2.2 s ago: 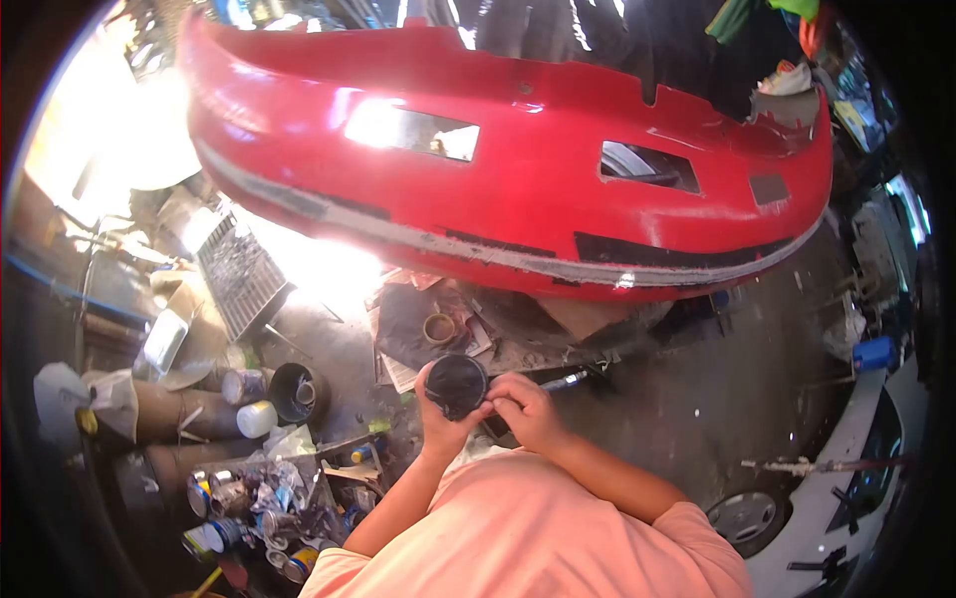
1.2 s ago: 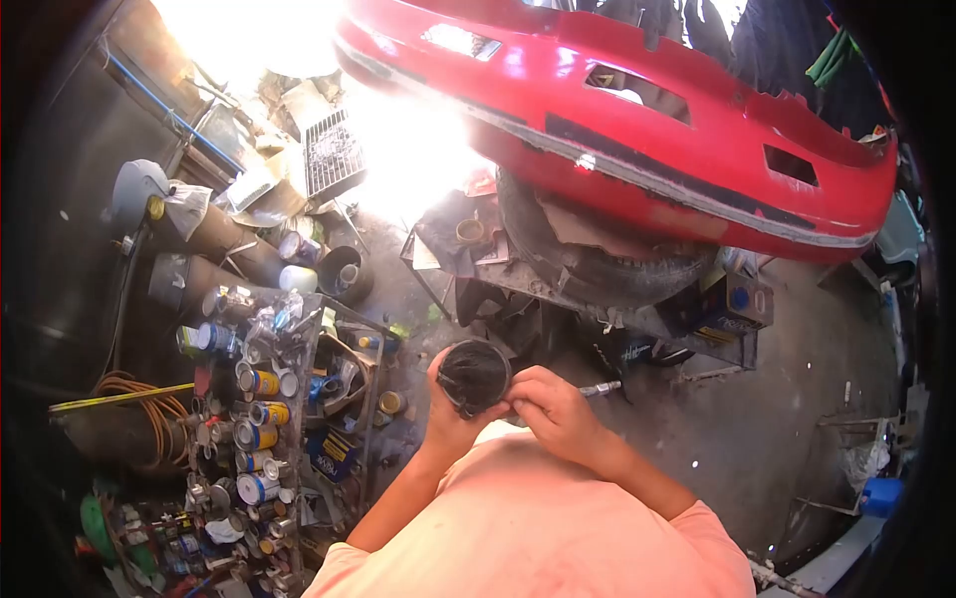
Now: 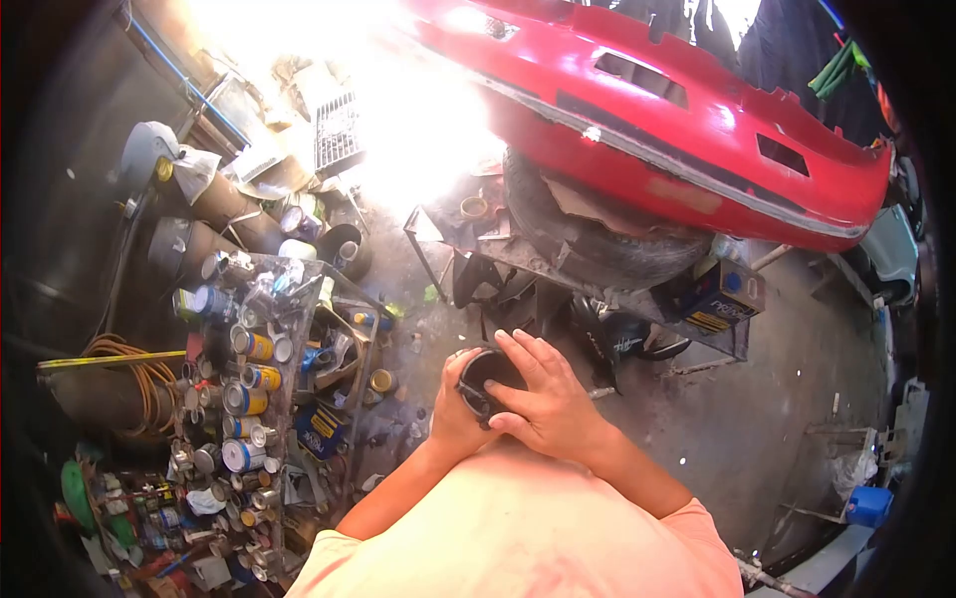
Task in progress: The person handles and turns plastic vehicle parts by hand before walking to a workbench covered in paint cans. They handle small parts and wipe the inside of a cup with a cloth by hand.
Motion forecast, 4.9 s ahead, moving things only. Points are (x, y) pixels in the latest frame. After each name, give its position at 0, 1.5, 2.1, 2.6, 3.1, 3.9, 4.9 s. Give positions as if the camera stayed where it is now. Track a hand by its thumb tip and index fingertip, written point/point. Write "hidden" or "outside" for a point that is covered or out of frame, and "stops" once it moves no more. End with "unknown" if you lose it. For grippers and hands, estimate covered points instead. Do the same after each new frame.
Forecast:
gray spray gun paint cup: (490, 386) (290, 482) (275, 438) (299, 476) (346, 504) (310, 522) (310, 518)
black straining cloth: (485, 381) (289, 481) (274, 438) (298, 477) (346, 505) (312, 524) (314, 519)
small open yellow paint can: hidden (254, 378) (254, 378) (238, 392) (254, 452) (271, 518) (278, 517)
left hand: (524, 417)/(474, 355) (301, 463)/(278, 487) (277, 411)/(269, 456) (295, 448)/(294, 495) (344, 478)/(342, 525) (309, 501)/(307, 539) (312, 494)/(307, 538)
right hand: (496, 424)/(496, 386) (269, 365)/(246, 354) (258, 381)/(231, 377) (246, 393)/(215, 392) (263, 453)/(229, 463) (266, 501)/(272, 551) (270, 503)/(282, 548)

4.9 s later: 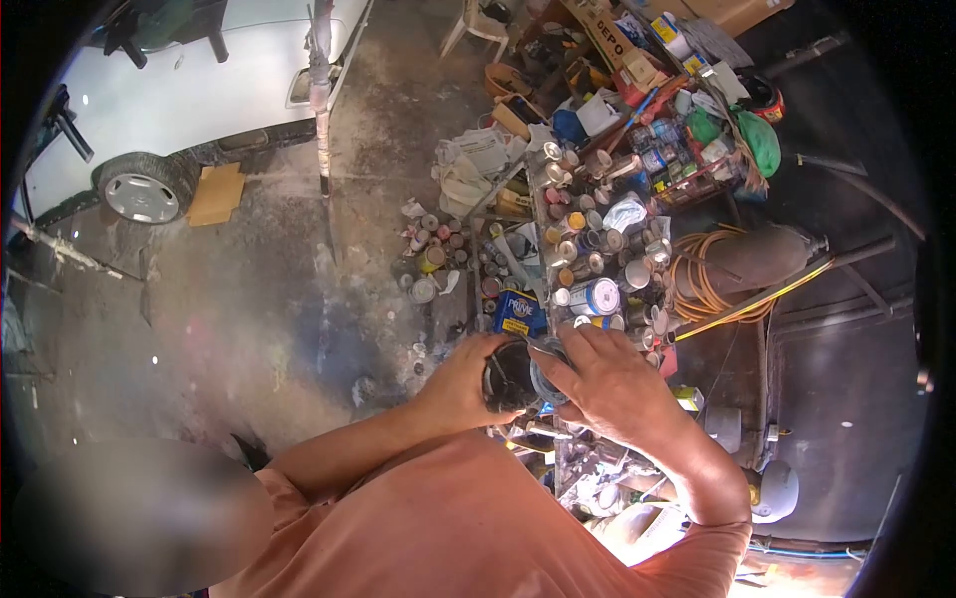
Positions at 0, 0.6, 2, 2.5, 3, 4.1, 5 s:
gray spray gun paint cup: (511, 377) (513, 388) (511, 396) (510, 398) (511, 400) (518, 401) (555, 401)
black straining cloth: (506, 377) (509, 388) (507, 396) (506, 397) (507, 400) (515, 401) (555, 400)
small open yellow paint can: (554, 372) (557, 385) (552, 394) (549, 396) (548, 400) (573, 401) (672, 408)
left hand: (514, 411)/(512, 342) (514, 424)/(508, 350) (511, 427)/(512, 360) (513, 428)/(514, 372) (511, 431)/(512, 367) (520, 431)/(519, 371) (564, 429)/(557, 374)
right hand: (567, 407)/(546, 353) (571, 416)/(549, 367) (571, 406)/(546, 373) (570, 405)/(545, 374) (568, 408)/(544, 382) (571, 432)/(558, 384) (628, 421)/(659, 398)

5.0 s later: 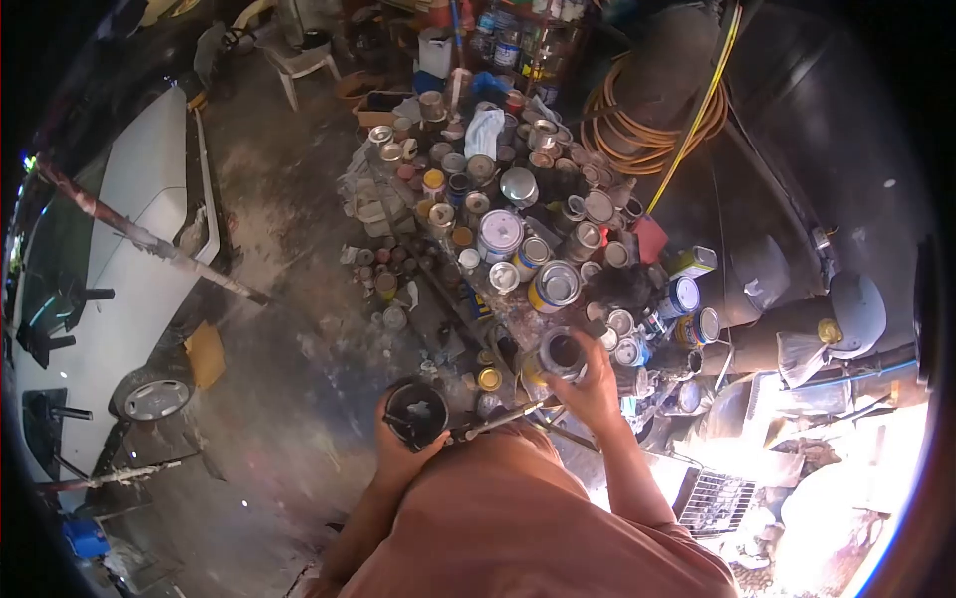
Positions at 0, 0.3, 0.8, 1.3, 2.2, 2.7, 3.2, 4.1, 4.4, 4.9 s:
gray spray gun paint cup: (415, 414) (418, 424) (422, 434) (427, 431) (455, 440) (469, 430) (474, 430) (473, 437) (474, 427) (495, 399)
black straining cloth: (415, 413) (418, 422) (422, 434) (427, 431) (454, 443) (468, 430) (472, 433) (465, 469) (464, 463) (504, 411)
small open yellow paint can: (556, 359) (577, 337) (577, 319) (571, 334) stops
left hand: (449, 435)/(402, 386) (456, 438)/(397, 400) (460, 442)/(392, 418) (464, 436)/(399, 414) (502, 471)/(425, 406) (511, 486)/(437, 390) (522, 461)/(443, 395) (520, 451)/(368, 403) (519, 444)/(381, 391) (533, 420)/(420, 359)
right hand: (548, 379)/(576, 331) (561, 353)/(583, 323) (560, 330)/(581, 308) (568, 355)/(586, 326) (508, 449)/(508, 462) (507, 448)/(511, 452) (520, 439)/(523, 431) (485, 445)/(480, 438) (489, 443)/(484, 436) (528, 394)/(523, 384)

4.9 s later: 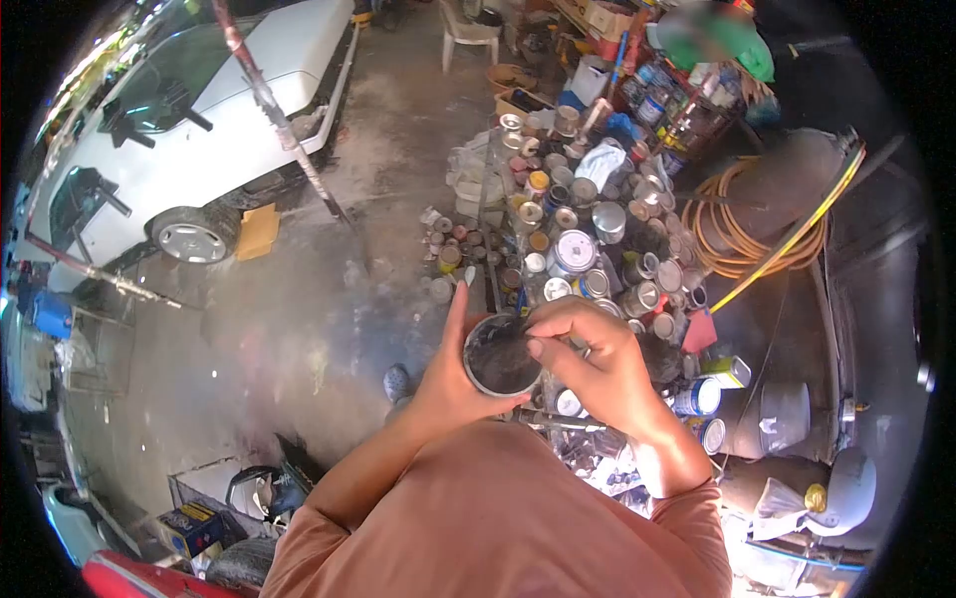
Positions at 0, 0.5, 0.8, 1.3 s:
gray spray gun paint cup: (502, 356) (500, 355) (446, 368) (431, 377)
black straining cloth: (508, 353) (623, 343) (607, 354) (596, 358)
left hand: (523, 397)/(458, 283) (521, 395)/(466, 291) (477, 403)/(409, 306) (470, 409)/(385, 323)
right hand: (537, 349)/(537, 336) (643, 349)/(644, 345) (619, 363)/(621, 361) (592, 378)/(598, 365)

